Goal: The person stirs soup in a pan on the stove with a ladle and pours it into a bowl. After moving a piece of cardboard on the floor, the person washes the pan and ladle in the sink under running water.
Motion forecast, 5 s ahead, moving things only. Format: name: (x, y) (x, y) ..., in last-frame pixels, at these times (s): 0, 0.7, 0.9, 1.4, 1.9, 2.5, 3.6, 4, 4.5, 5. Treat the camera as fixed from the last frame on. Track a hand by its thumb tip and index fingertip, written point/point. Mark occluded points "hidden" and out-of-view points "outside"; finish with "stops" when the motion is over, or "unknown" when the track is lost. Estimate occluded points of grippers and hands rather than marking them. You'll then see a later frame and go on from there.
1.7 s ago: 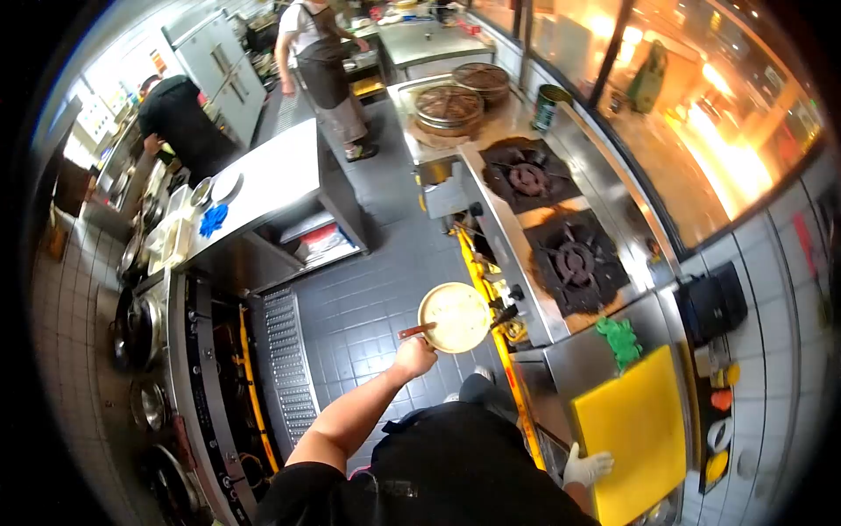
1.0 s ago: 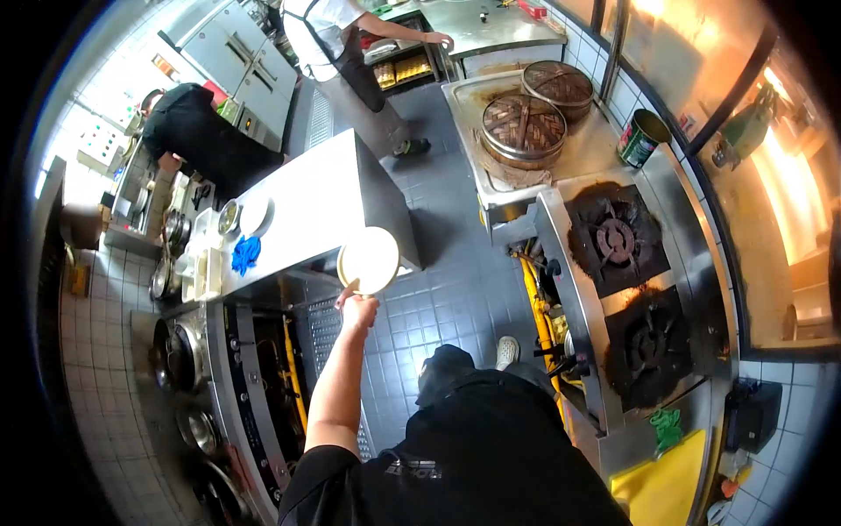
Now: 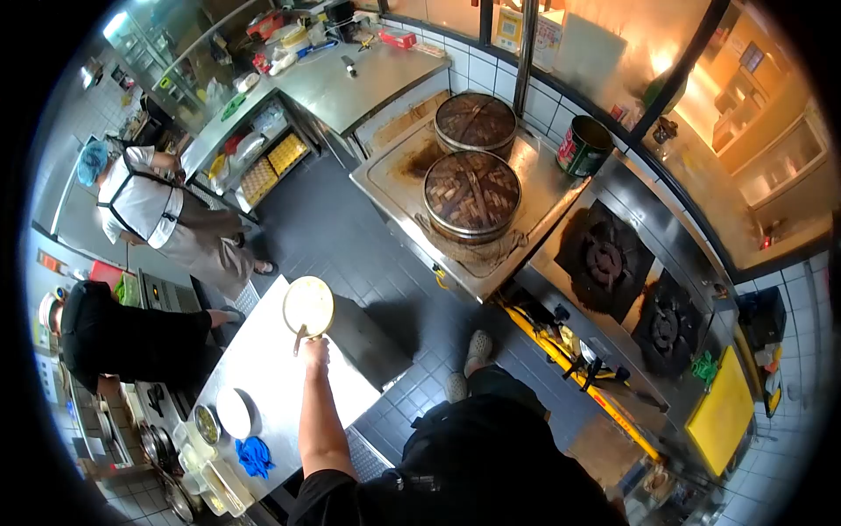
cream soup bowl with spoon: (309, 306) (343, 161) (350, 127) (365, 102) hidden hidden hidden hidden hidden hidden
brown cardboard sheet: (605, 450) (605, 450) (605, 450) (605, 450) (605, 450) (605, 450) (605, 450) (605, 450) (605, 450) (572, 455)
left hand: (324, 340)/(325, 341) (345, 191)/(344, 191) (351, 154)/(351, 155) (359, 118)/(361, 117) (429, 159)/(430, 145) (497, 201)/(491, 167) (636, 472)/(639, 469) (637, 482)/(640, 477) (583, 450)/(583, 447) (592, 413)/(598, 409)
right hand: (611, 478)/(623, 487) (611, 426)/(621, 436) (599, 397)/(609, 408) (510, 474)/(508, 486) (446, 472)/(438, 478) (502, 479)/(507, 478) outside outside (566, 513)/(558, 511) (553, 486)/(551, 486)

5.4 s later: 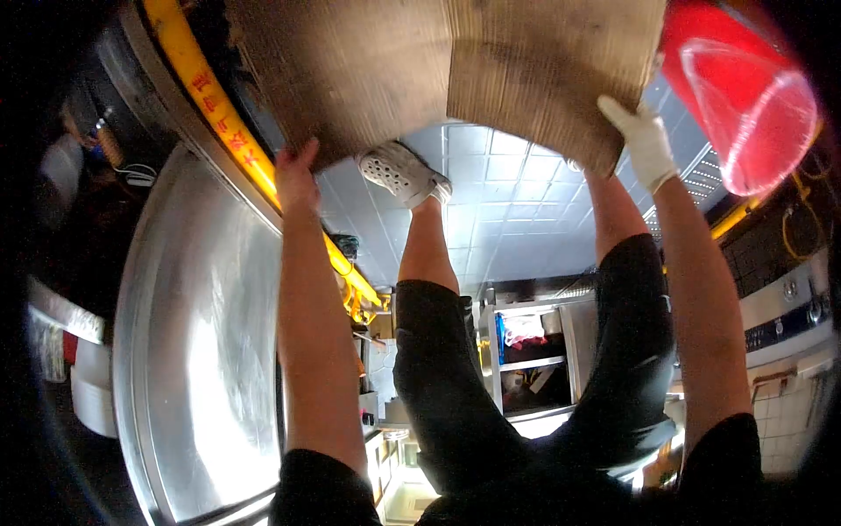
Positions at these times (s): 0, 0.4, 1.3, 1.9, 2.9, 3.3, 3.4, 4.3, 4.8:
brown cardboard sheet: (447, 72) outside hidden hidden hidden hidden hidden hidden hidden
left hand: (310, 141)/(299, 138) outside/(435, 513) unknown
right hand: (603, 101)/(605, 96) (593, 424)/(600, 376) (762, 496)/(767, 478) (690, 430)/(682, 430) (590, 494)/(596, 487) (598, 489)/(600, 484) (601, 492)/(604, 481) (605, 521)/(603, 505) (594, 521)/(593, 506)

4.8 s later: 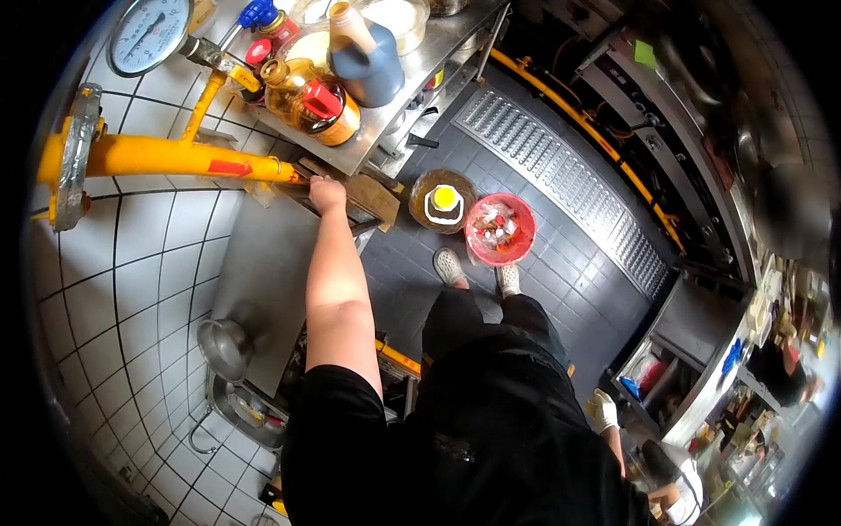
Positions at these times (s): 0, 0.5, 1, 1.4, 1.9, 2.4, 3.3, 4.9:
brown cardboard sheet: (365, 196) (354, 184) (302, 157) (301, 156) hidden hidden hidden hidden
steel mixing bowl: (225, 347) (225, 347) (225, 347) (225, 347) (225, 347) (225, 347) (225, 347) (278, 444)
left hand: (329, 175)/(322, 179) (324, 173)/(289, 162) (331, 173)/(335, 175) (328, 162)/(321, 167) (360, 206)/(347, 209) (503, 421)/(507, 411) (446, 488)/(439, 489) (417, 513)/(414, 515)
right hand: (596, 394)/(594, 389) (595, 400)/(593, 395) (597, 398)/(595, 392) (602, 395)/(600, 390) (619, 353)/(617, 348) (621, 239)/(620, 237) (377, 409)/(379, 400) (288, 439)/(282, 436)

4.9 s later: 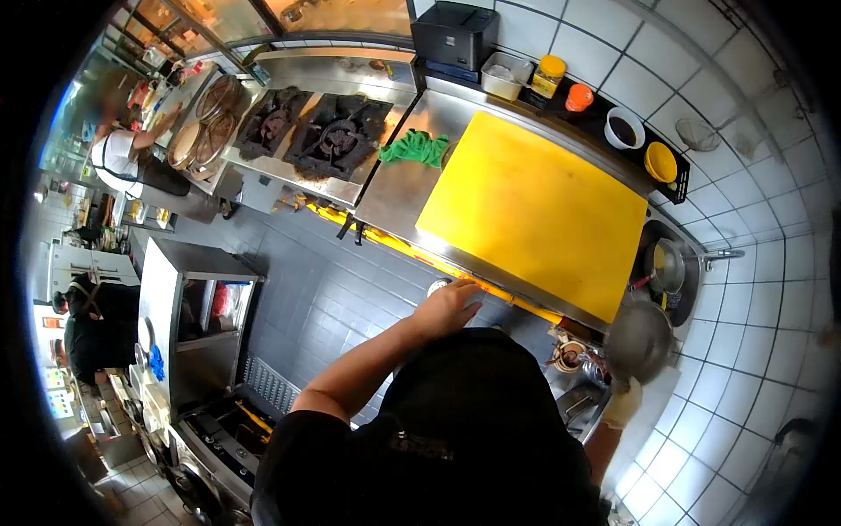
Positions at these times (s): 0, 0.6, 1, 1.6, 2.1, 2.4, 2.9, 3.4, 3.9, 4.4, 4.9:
steel mixing bowl: (640, 342) (433, 200) (386, 137) (388, 104) stops
small yellow bowl: (658, 257) (658, 257) (658, 257) (658, 257) (658, 257) (658, 257) (658, 254) (677, 262) stops
left hand: (478, 308)/(481, 288) (396, 215)/(401, 218) (356, 160)/(361, 160) (371, 121)/(376, 125) (396, 141)/(390, 143) (510, 231)/(506, 216) (590, 286)/(593, 281) (677, 262)/(674, 251) (691, 259)/(688, 259) (688, 252)/(685, 253) (689, 256)/(685, 252)
right hand: (623, 381)/(630, 374) (466, 221)/(462, 223) (473, 211)/(471, 211) (577, 386)/(576, 385) (630, 360)/(642, 369) (669, 291)/(673, 291) (660, 261)/(661, 262) (684, 270)/(681, 267) (697, 264)/(699, 262) (713, 270)/(716, 268) (702, 260)/(703, 261)

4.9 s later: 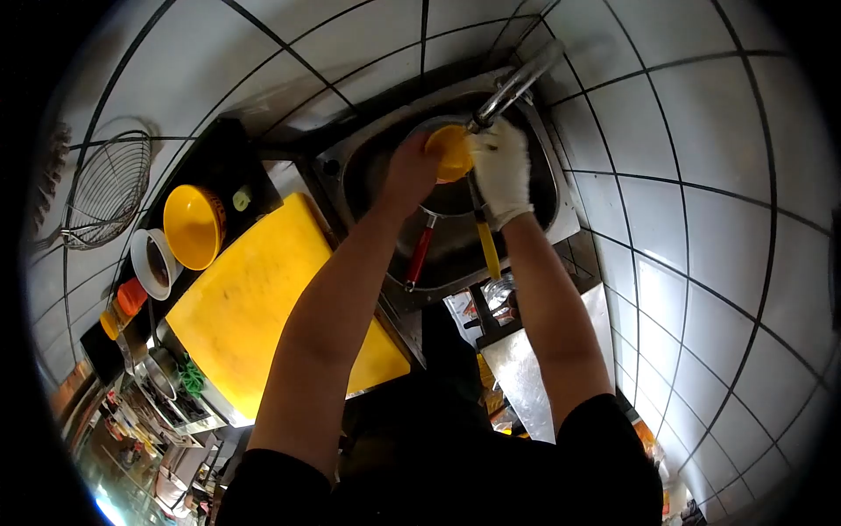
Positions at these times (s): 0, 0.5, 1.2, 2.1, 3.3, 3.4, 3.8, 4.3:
small yellow bowl: (449, 153) (446, 158) (450, 190) (192, 224) stops
steel ladle with yellow handle: (480, 214) (480, 214) (480, 214) (480, 214) (416, 223) (417, 225) (411, 205) (406, 203)
steel wool scrubber: (517, 175) (517, 175) hidden (514, 203) (449, 167) (438, 153) (451, 163) (459, 153)
left hand: (446, 152)/(441, 139) (448, 149)/(441, 141) (443, 209)/(447, 196) (413, 261)/(395, 243) (401, 258)/(404, 262) (393, 256)/(394, 251) (387, 259)/(386, 229) (377, 270)/(373, 238)
right hand: (475, 132)/(488, 118) (461, 134)/(460, 134) (468, 131)/(465, 123) (515, 208)/(515, 197) (454, 177)/(444, 151) (455, 182)/(432, 153) (449, 180)/(439, 151) (472, 167)/(458, 144)

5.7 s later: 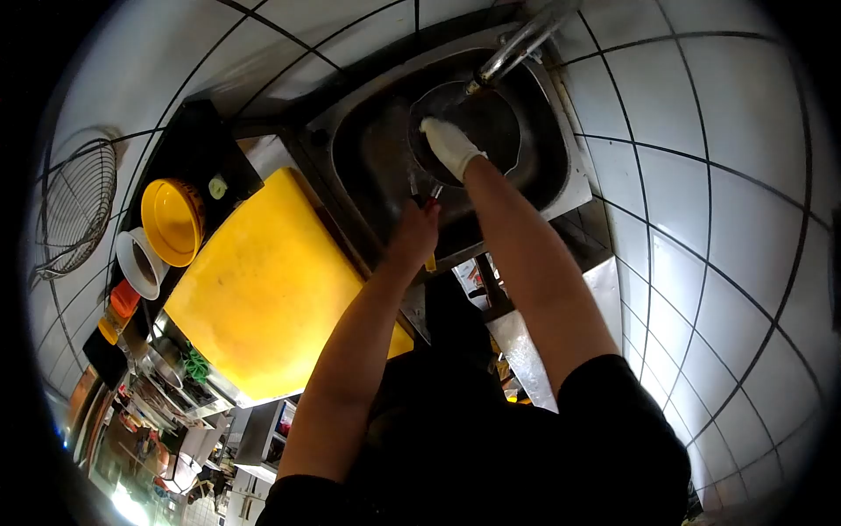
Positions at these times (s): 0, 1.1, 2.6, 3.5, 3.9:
saucepan with red handle: (464, 133) (453, 156) (449, 164) (465, 159) (442, 153)
steel ladle with yellow handle: (415, 191) (391, 142) (386, 156) (405, 188) (386, 178)
steel wool scrubber: hidden (420, 171) hidden (482, 119) (501, 168)
left hand: (435, 207)/(417, 210) (390, 203)/(363, 202) (396, 217)/(368, 216) (427, 231)/(422, 238) (423, 255)/(413, 246)
right hand: (426, 132)/(423, 131) (421, 169)/(418, 163) (418, 160)/(412, 157) (484, 113)/(477, 104) (508, 157)/(498, 155)

